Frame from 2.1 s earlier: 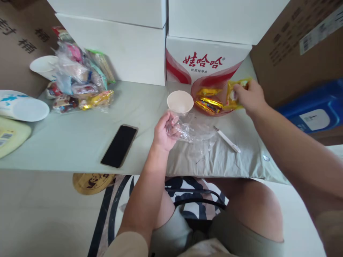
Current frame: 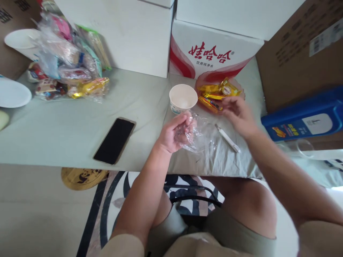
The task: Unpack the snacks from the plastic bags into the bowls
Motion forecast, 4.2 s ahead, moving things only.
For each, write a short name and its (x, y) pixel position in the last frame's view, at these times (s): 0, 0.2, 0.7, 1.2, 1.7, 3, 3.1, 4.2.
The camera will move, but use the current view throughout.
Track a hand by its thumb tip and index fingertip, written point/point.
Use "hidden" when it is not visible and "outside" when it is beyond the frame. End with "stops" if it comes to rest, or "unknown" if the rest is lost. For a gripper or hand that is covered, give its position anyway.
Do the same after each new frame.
clear plastic wrap: (195, 133) (201, 142) (200, 139) (213, 134) (205, 138) (210, 131) (209, 132) (210, 134)
left hand: (191, 112)/(184, 125) (202, 124)/(191, 136) (192, 113)/(192, 118) (203, 129)/(201, 130) (180, 111)/(180, 121) (194, 117)/(179, 106) (191, 117)/(178, 104) (192, 129)/(190, 129)
right hand: (220, 111)/(221, 102) (203, 151)/(206, 125) (219, 148)/(216, 145) (229, 139)/(232, 135) (230, 132)/(229, 126) (236, 132)/(235, 127) (237, 132)/(235, 130) (238, 132)/(239, 134)

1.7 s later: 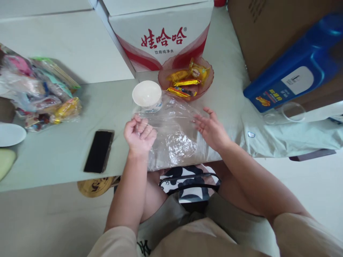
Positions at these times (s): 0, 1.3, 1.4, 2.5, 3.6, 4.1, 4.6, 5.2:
clear plastic wrap: (173, 132) (176, 124) (175, 125) (181, 126) (190, 175) (184, 130) (181, 124) (187, 131)
left hand: (138, 113)/(138, 123) (154, 115)/(140, 107) (151, 116)/(138, 105) (162, 126)/(162, 126) (178, 133)/(168, 137) (169, 120)/(178, 121) (173, 124)/(171, 120) (173, 127)/(171, 126)
right hand: (199, 119)/(202, 111) (202, 118)/(204, 112) (205, 118)/(204, 115) (208, 116)/(211, 118) (182, 150)/(180, 147) (187, 120)/(191, 122) (193, 122)/(191, 118) (197, 114)/(198, 111)

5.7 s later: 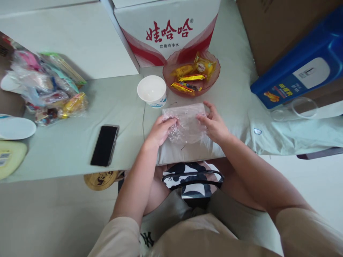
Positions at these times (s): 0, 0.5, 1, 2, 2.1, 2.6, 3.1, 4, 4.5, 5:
clear plastic wrap: (185, 123) (185, 117) (185, 125) (188, 123) (188, 121) (189, 124) (185, 120) (184, 121) (147, 81) hidden
left hand: (179, 120)/(174, 118) (173, 117)/(168, 114) (164, 113)/(166, 119) (184, 123)/(181, 113) (187, 125)/(186, 114) (185, 116)/(188, 114) (182, 118)/(177, 117) (182, 118)/(174, 115) (146, 91)/(147, 88) (68, 56)/(73, 62)
right hand: (194, 117)/(197, 108) (196, 115)/(199, 115) (204, 110)/(203, 119) (190, 123)/(192, 123) (188, 126)/(190, 125) (188, 122)/(190, 118) (189, 116)/(194, 114) (187, 115)/(190, 117) (184, 116)/(185, 121) (183, 118)/(184, 124)

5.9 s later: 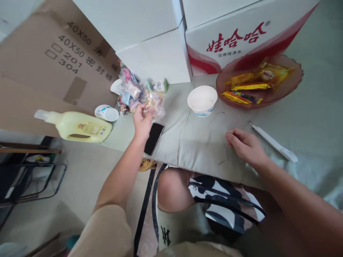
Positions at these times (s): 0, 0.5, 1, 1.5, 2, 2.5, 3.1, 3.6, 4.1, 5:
clear plastic wrap: (154, 105) (218, 124) (234, 130) (233, 135) (232, 121) (221, 120) (233, 136) (234, 131) (229, 133) (224, 148)
yellow wrapped cake: (152, 108) (217, 127) (231, 131) (229, 140) (227, 121) (216, 119) (232, 137) (232, 132) (231, 134) (228, 138)
white utility knife: (274, 143) (270, 134) (263, 138) (261, 134) (266, 121) (253, 131) (273, 141) stops
left hand: (155, 109)/(151, 110) (205, 121)/(210, 121) (231, 126)/(226, 122) (234, 129)/(232, 126) (233, 129)/(221, 111) (217, 121)/(210, 108) (226, 132)/(225, 128) (202, 128)/(203, 120) (210, 125)/(212, 127) (206, 135)/(208, 130)
right hand: (224, 134)/(227, 142) (270, 138)/(274, 135) (238, 142)/(252, 140) (237, 136)/(254, 145) (259, 123)/(258, 125) (256, 130)/(250, 130) (239, 142)/(236, 129) (283, 131)/(274, 128) (257, 139)/(254, 127) (253, 143)/(249, 138)

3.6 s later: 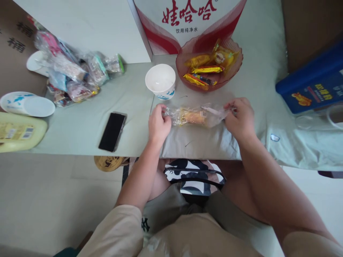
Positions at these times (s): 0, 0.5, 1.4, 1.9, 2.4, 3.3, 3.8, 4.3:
clear plastic wrap: (194, 116) (190, 118) (187, 133) (185, 134) (189, 126) (173, 127) (174, 130) (172, 138)
yellow wrapped cake: (191, 116) (190, 118) (188, 122) (189, 122) (188, 121) (191, 121) (206, 73) (206, 73)
left hand: (166, 116)/(167, 108) (173, 112)/(175, 113) (170, 123)/(171, 117) (177, 135)/(181, 116) (175, 119)/(176, 127) (145, 106)/(149, 129) (137, 107)/(144, 128) (140, 106)/(155, 121)
right hand: (229, 111)/(223, 110) (212, 120)/(210, 110) (209, 125)/(207, 121) (200, 136)/(200, 139) (196, 132)/(191, 119) (197, 112)/(194, 119) (235, 77)/(242, 67) (195, 148)/(186, 112)

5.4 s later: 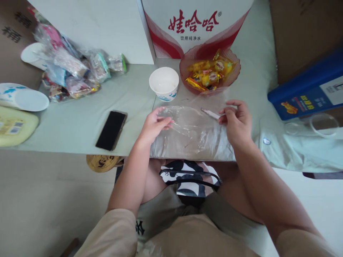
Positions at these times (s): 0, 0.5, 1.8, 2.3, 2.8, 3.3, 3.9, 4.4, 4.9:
clear plastic wrap: (192, 125) (192, 117) (191, 126) (199, 120) (199, 114) (198, 113) (203, 119) (195, 123) (195, 119)
left hand: (172, 114)/(165, 107) (162, 111)/(161, 108) (191, 115)/(194, 115) (192, 118)/(193, 118) (187, 107)/(182, 109) (192, 116)/(190, 113) (192, 118)/(185, 119) (183, 108)/(181, 103) (189, 118)/(185, 105)
right hand: (225, 107)/(226, 101) (221, 112)/(221, 110) (198, 117)/(202, 120) (200, 124)/(199, 123) (206, 117)/(205, 117) (208, 119)/(206, 110) (216, 116)/(223, 122) (207, 115)/(215, 103) unknown

